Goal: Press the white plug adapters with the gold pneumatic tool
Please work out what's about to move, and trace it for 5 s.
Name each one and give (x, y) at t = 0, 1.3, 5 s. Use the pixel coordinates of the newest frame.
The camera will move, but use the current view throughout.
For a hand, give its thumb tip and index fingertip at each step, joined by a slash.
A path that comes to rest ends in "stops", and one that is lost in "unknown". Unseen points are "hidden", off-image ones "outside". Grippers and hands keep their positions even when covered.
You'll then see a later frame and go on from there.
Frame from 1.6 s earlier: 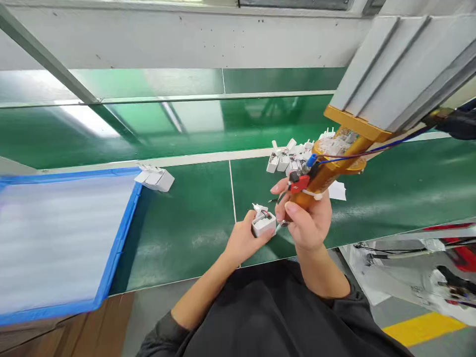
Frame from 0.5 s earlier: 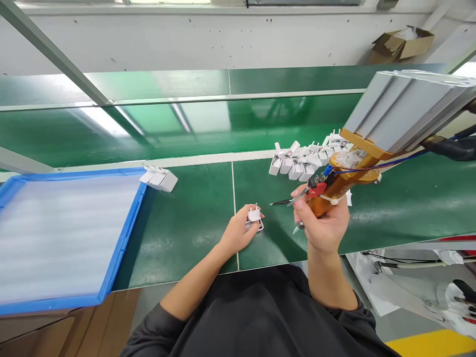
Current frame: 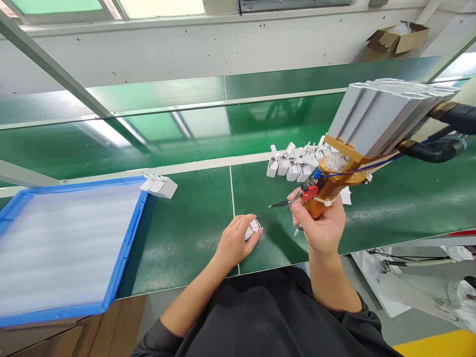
gold pneumatic tool: (338, 171) (340, 177) (362, 146)
white plug adapter: (252, 230) (170, 189) hidden
left hand: (259, 229)/(260, 219) (182, 190)/(151, 172) (300, 218)/(310, 231)
right hand: (291, 203)/(306, 198) (298, 204)/(310, 200) (388, 194)/(388, 181)

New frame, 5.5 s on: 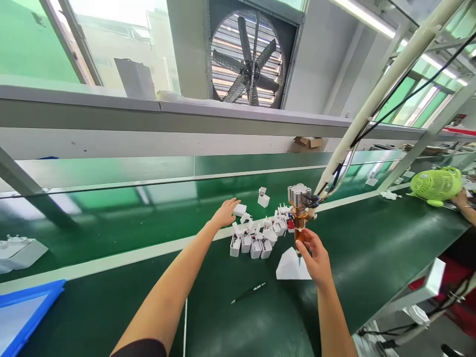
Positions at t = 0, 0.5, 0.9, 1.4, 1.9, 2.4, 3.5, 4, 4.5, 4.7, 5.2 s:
gold pneumatic tool: (300, 216) (303, 228) (305, 228) (296, 243) (274, 259) (243, 282) (252, 279) (234, 289) (235, 287) (244, 275) (261, 269)
white plug adapter: (239, 209) (229, 213) (170, 347) outside outside outside outside outside outside outside outside
left hand: (232, 218)/(240, 202) (229, 225)/(228, 210) (192, 340)/(172, 321) outside/(188, 346) outside/(215, 353) outside/(221, 353) outside/(229, 347) unknown
right hand: (297, 243)/(299, 232) (299, 255)/(300, 246) (297, 259)/(302, 246) (286, 281)/(289, 264) (255, 299)/(262, 282) (193, 341)/(227, 306) (200, 339)/(229, 306) (181, 344)/(213, 312) (195, 352)/(219, 302) (218, 329)/(231, 296) (230, 302)/(248, 284)

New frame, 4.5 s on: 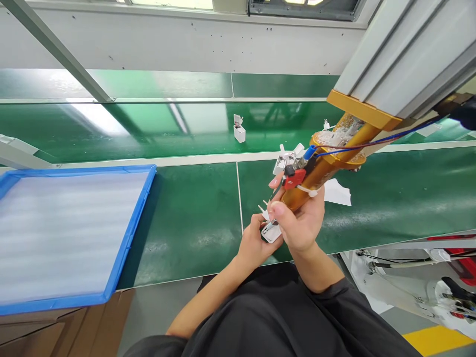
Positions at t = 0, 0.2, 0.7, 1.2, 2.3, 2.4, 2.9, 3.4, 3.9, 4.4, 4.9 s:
gold pneumatic tool: (335, 151) (340, 146) (346, 153) (345, 154) (344, 158) (342, 160) (344, 162) (344, 174) (354, 166) (351, 164) (330, 158)
white plug adapter: (271, 231) (262, 220) (250, 220) (251, 215) (253, 216) (247, 212) (160, 179) stops
white plug adapter: (239, 131) (239, 131) (239, 131) (239, 131) (239, 131) (239, 131) (239, 131) (239, 171) (239, 195) (255, 223) (261, 230)
left hand: (281, 232)/(274, 219) (269, 227)/(262, 217) (256, 229)/(252, 219) (254, 212)/(255, 206) (254, 221)/(256, 208) (246, 214)/(247, 201) (170, 177)/(149, 161) unknown
right hand: (270, 204)/(286, 180) (286, 196)/(294, 180) (290, 186)/(308, 176) (294, 186)/(309, 178) (298, 187)/(311, 181) (299, 188)/(311, 182) (301, 188)/(313, 186) (305, 193)/(315, 188) (311, 192)/(322, 186) (306, 196)/(316, 185) (265, 199)/(292, 186)

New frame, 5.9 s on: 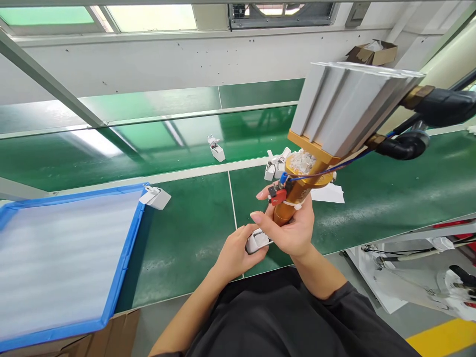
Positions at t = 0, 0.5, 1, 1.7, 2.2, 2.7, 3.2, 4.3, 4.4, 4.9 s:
gold pneumatic tool: (306, 171) (306, 166) (306, 162) (339, 157) (359, 154) (346, 173) (346, 173) (346, 173) (349, 154) (346, 158)
white plug adapter: (258, 240) (267, 239) (262, 233) (254, 258) (246, 246) (203, 228) (204, 234) (207, 226) (206, 229) (210, 231)
white plug adapter: (217, 151) (217, 151) (217, 151) (217, 151) (217, 151) (217, 151) (113, 165) (253, 182) stops
left hand: (263, 247)/(264, 231) (281, 240)/(276, 225) (270, 242)/(266, 229) (264, 276)/(265, 250) (256, 258)/(255, 240) (220, 234)/(216, 221) (217, 234)/(216, 228) (211, 229)/(216, 214) (211, 230)/(215, 210) (217, 231)/(216, 224)
right hand: (250, 216)/(273, 197) (252, 211)/(265, 196) (266, 211)/(275, 189) (299, 185)/(315, 175) (318, 192)/(356, 164) (203, 181)/(198, 163) (167, 158)/(175, 150) (355, 183)/(368, 163) (342, 182)/(355, 163) (326, 184)/(332, 175)

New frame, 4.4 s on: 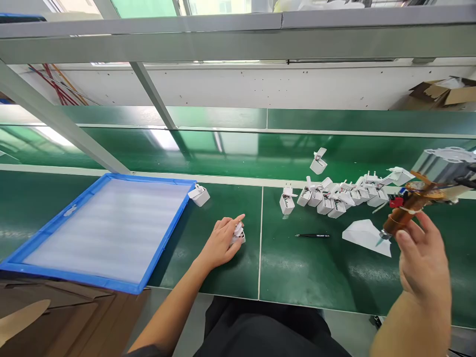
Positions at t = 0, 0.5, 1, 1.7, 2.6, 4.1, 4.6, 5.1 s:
gold pneumatic tool: (415, 200) (411, 205) (423, 218) (413, 218) (422, 226) (371, 213) stops
white plug adapter: (239, 233) (239, 236) (213, 202) (207, 197) stops
white plug adapter: (318, 164) (318, 164) (318, 164) (318, 164) (292, 251) (300, 267) (297, 268) (301, 271)
left hand: (239, 235)/(246, 217) (243, 237)/(243, 231) (221, 205)/(216, 199) (286, 167)/(274, 147) (277, 273)/(291, 238) (291, 274)/(294, 260) (296, 276)/(295, 261) (308, 278)/(301, 256)
right hand: (396, 229)/(417, 211) (375, 225)/(383, 216) (382, 233)/(392, 228) (373, 238)/(377, 229) (376, 245)/(380, 245) (302, 235)/(321, 226) (292, 238)/(323, 228) (303, 234)/(322, 219)

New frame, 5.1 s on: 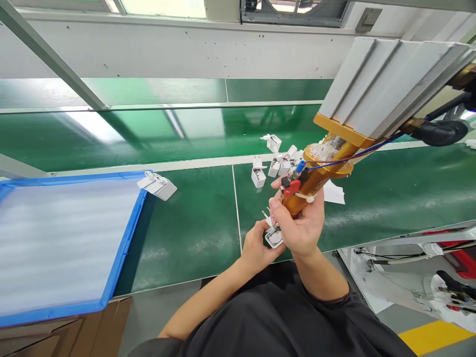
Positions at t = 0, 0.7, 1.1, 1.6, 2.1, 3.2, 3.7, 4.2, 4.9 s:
gold pneumatic tool: (325, 161) (334, 156) (336, 157) (335, 161) (340, 165) hidden hidden (347, 183) (353, 179)
white plug adapter: (154, 183) (154, 183) (154, 183) (154, 183) (154, 183) (148, 198) (124, 174) (135, 146) (113, 141)
white plug adapter: (165, 188) (165, 188) (165, 188) (165, 188) (165, 188) (156, 200) (134, 174) (142, 149) (122, 144)
white plug adapter: (274, 236) (255, 231) (250, 224) (255, 221) (255, 228) (162, 201) (144, 171) (148, 152) (132, 147)
white plug adapter: (273, 143) (273, 143) (273, 143) (273, 143) (273, 143) (273, 143) (273, 143) (273, 143) (211, 165)
left hand: (282, 241)/(275, 224) (259, 233)/(251, 227) (259, 232)/(256, 220) (254, 227)/(259, 208) (256, 232)/(253, 221) (172, 189)/(163, 176) (126, 164)/(134, 153) (157, 146)/(121, 130) (218, 185)/(222, 162)
right hand: (271, 201)/(287, 183) (291, 186)/(306, 175) (292, 187)/(309, 176) (296, 189)/(311, 180) (299, 191)/(315, 185) unknown

